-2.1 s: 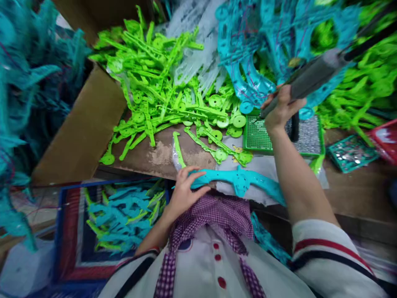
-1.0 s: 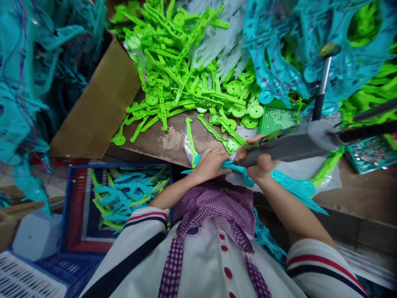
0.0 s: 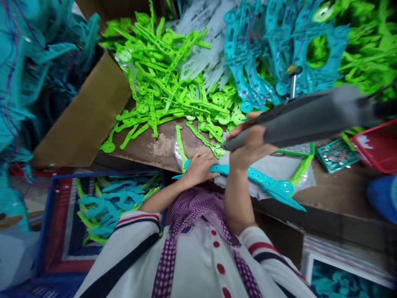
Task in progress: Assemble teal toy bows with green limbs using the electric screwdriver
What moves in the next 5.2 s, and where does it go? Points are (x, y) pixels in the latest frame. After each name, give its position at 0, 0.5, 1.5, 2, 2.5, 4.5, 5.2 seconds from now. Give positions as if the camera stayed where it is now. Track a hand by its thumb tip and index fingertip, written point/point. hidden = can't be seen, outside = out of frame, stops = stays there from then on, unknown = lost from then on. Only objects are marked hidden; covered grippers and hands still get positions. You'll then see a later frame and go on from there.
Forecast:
gray electric screwdriver: (301, 120) (298, 76) (347, 150) (364, 190) (355, 189) outside outside
left hand: (220, 175)/(220, 166) (220, 176)/(219, 166) (219, 175)/(219, 166) (220, 174)/(218, 165) (219, 174)/(218, 165) (315, 224)/(302, 220) (309, 200)/(303, 205)
right hand: (250, 128)/(236, 127) (276, 83)/(271, 89) (357, 142)/(320, 129) (357, 197)/(323, 173) (322, 191)/(303, 178) outside/(384, 159) (367, 187)/(341, 174)

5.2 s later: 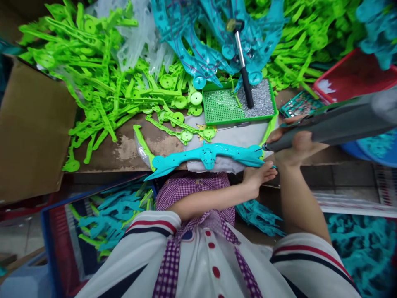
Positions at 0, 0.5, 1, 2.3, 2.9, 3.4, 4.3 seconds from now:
gray electric screwdriver: (338, 124) (328, 129) (300, 47) hidden (359, 155) (355, 167) (349, 160)
right hand: (302, 133)/(286, 126) (290, 137)/(280, 133) (279, 69)/(267, 75) unknown

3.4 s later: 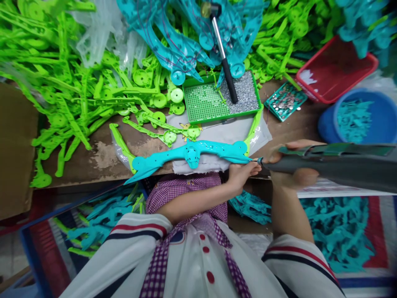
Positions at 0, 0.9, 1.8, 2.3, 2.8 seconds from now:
gray electric screwdriver: (335, 166) (329, 159) (333, 134) (333, 150) (345, 153)
left hand: (260, 159)/(256, 163) (262, 160)/(258, 165) (250, 154)/(250, 152) (253, 162)/(252, 158) (261, 173)/(256, 166)
right hand: (307, 174)/(287, 147) (295, 168)/(279, 145) (339, 139)/(298, 116) outside/(311, 127) (367, 157)/(315, 135)

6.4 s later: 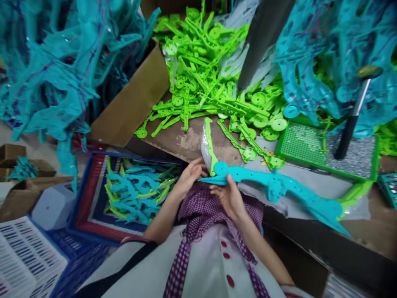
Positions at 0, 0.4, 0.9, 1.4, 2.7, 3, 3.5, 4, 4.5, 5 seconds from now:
teal toy bow with green limbs: (275, 185) (277, 181) (281, 182) (278, 181) (274, 182) (277, 182) (276, 182) (273, 179) (273, 181) (261, 177)
left hand: (204, 165)/(203, 158) (213, 146)/(209, 142) (216, 145)/(217, 138) (225, 139)/(229, 130) (210, 151)/(215, 148) (217, 156)/(218, 153) (207, 156)/(212, 156) (205, 149)/(210, 151) (202, 147)/(206, 148) (193, 137)/(198, 141)
right hand: (226, 174)/(216, 175) (235, 165)/(225, 167) (239, 173)/(228, 179) (237, 174)/(230, 180) (235, 173)/(224, 179) (233, 172)/(226, 170) (234, 170)/(224, 177) (241, 189)/(233, 188) (335, 162)/(327, 157) (367, 203)/(380, 204)

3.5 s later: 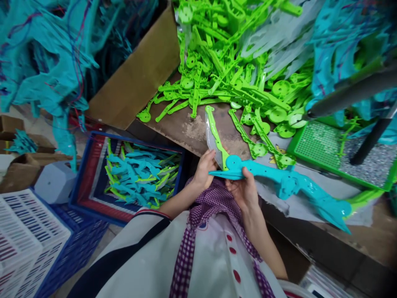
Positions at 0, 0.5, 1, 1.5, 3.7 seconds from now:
teal toy bow with green limbs: (289, 183) (285, 179) (283, 181) (269, 176) (314, 187)
left hand: (215, 149)/(221, 149) (214, 141)/(217, 144) (210, 138)/(214, 139) (201, 127)/(206, 132) outside/(372, 240)
right hand: (242, 166)/(230, 172) (248, 186)/(239, 184) (364, 169)/(352, 162) (374, 211)/(387, 213) unknown

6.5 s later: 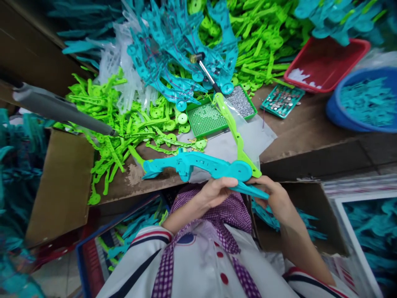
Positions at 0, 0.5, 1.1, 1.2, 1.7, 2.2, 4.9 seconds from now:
teal toy bow with green limbs: (185, 164) (190, 165) (190, 156) (189, 155) (191, 157) (190, 151) (211, 159)
left hand: (239, 181)/(238, 166) (245, 180)/(240, 174) (244, 173)/(238, 169) (243, 172)/(238, 168) (244, 168)/(238, 166) (242, 167)/(238, 160) (140, 162)/(132, 155)
right hand: (267, 197)/(242, 186) (230, 112)/(228, 114) (327, 127)/(310, 117) (326, 127)/(310, 117) (314, 112)/(292, 113) (316, 124)/(296, 126) unknown

